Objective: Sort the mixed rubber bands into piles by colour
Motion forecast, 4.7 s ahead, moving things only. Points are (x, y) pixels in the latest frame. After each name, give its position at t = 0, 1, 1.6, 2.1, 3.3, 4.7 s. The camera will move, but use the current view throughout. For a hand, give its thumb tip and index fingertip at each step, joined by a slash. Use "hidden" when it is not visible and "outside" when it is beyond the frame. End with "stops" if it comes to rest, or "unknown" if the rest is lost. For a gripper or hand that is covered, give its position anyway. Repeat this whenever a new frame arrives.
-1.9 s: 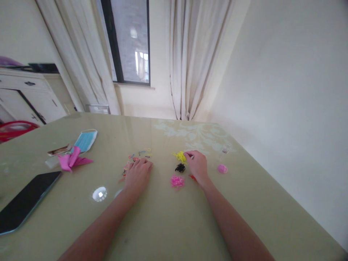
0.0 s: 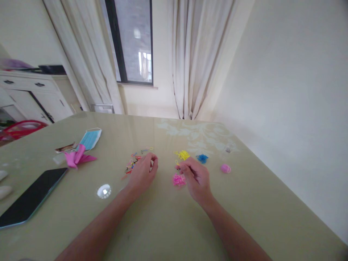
yellow rubber band: (180, 167) (183, 165) (184, 161) (187, 155) hidden hidden
yellow rubber band: hidden hidden hidden hidden (174, 162) (182, 160)
right hand: (181, 164)/(176, 171) (188, 160)/(182, 169) (188, 157)/(184, 166) (188, 155)/(186, 158) (177, 165)/(177, 169) (184, 159)/(183, 163)

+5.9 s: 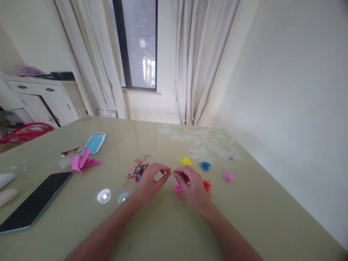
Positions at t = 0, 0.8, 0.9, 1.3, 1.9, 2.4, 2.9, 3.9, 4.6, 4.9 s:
yellow rubber band: (172, 171) (175, 170) (176, 168) (176, 169) (180, 167) (188, 158) hidden hidden hidden hidden
pink rubber band: hidden hidden hidden hidden hidden hidden (166, 165) (181, 169) (183, 182) (183, 186)
left hand: (168, 172)/(170, 171) (163, 167)/(168, 166) (157, 165)/(161, 164) (149, 169)/(152, 171) (150, 167)/(152, 170) (154, 164)/(156, 166) (166, 167)/(165, 164) (149, 169)/(149, 169) (149, 166)/(151, 169) (155, 162)/(157, 163)
right hand: (175, 173)/(173, 175) (179, 172)/(177, 174) (180, 172)/(178, 173) (180, 174)/(177, 174) (184, 171)/(181, 171) (191, 158)/(188, 159) (177, 170)/(175, 165) (185, 168)/(182, 170) (185, 180)/(183, 182) (186, 186)/(182, 187)

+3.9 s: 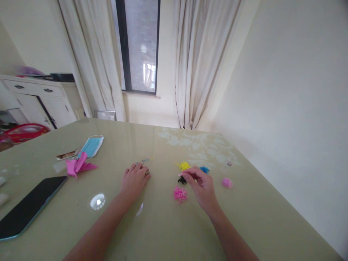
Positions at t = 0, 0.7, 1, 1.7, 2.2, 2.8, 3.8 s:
pink rubber band: (180, 175) (182, 188) (182, 192) hidden hidden hidden hidden
black rubber band: hidden hidden hidden (177, 182) (177, 181) (184, 176) (183, 176)
left hand: (148, 174)/(147, 174) (148, 171)/(149, 174) (154, 167)/(156, 168) (175, 183)/(176, 184) (171, 179)/(173, 178) (144, 174)/(147, 175) (154, 164)/(153, 164)
right hand: (184, 173)/(181, 175) (183, 186)/(182, 188) (184, 192)/(181, 193) (177, 180)/(177, 185) (180, 179)/(179, 183) (187, 175)/(184, 175) (185, 175)/(184, 177)

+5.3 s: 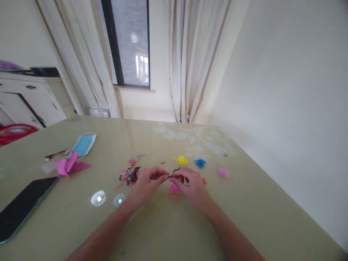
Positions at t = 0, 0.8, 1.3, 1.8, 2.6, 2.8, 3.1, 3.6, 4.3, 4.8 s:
black rubber band: (170, 177) (180, 166) (179, 170) hidden hidden hidden hidden hidden hidden hidden
black rubber band: (163, 162) (163, 162) (163, 164) (164, 172) (173, 174) (171, 175) (172, 178) (180, 173) (184, 168) (181, 168)
left hand: (169, 176)/(169, 177) (141, 163)/(143, 162) (163, 172)/(166, 169) (163, 172)/(165, 174) (170, 175)/(172, 174) (170, 175)/(172, 173) (171, 175)/(171, 181) (148, 165)/(147, 159) (146, 164)/(148, 166) (164, 169)/(163, 168)
right hand: (170, 177)/(170, 179) (182, 165)/(181, 169) (180, 167)/(182, 171) (183, 165)/(181, 170) (171, 175)/(171, 181) (173, 177)/(172, 185) (175, 176)/(174, 186) (184, 171)/(182, 181) (184, 166)/(185, 171) (181, 167)/(180, 171)

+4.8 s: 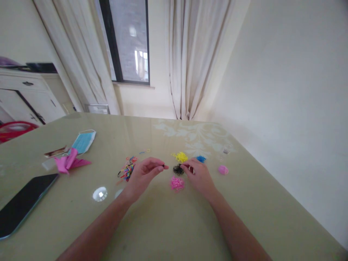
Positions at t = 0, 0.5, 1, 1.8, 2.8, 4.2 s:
black rubber band: (164, 167) (165, 170) (171, 173) (183, 163) (179, 163) (180, 165)
pile of mixed-colour rubber bands: (129, 170) (129, 170) (129, 170) (129, 170) (133, 175) (145, 167)
left hand: (164, 166)/(163, 165) (165, 168)/(164, 169) (172, 174)/(168, 176) (139, 155)/(142, 153) (140, 163)/(138, 161) (144, 160)/(149, 158)
right hand: (181, 164)/(180, 168) (180, 165)/(178, 171) (175, 174)/(173, 179) (184, 160)/(182, 164) (183, 166)/(180, 167) (182, 167)/(180, 169)

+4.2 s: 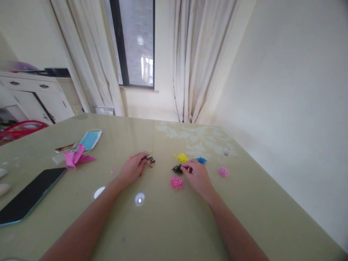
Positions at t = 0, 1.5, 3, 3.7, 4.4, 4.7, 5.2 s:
pile of mixed-colour rubber bands: (146, 163) (140, 165) stops
left hand: (146, 160)/(150, 158) (139, 156)/(144, 155) (149, 157)/(152, 159) (152, 162)/(152, 163) (148, 158)/(150, 160) stops

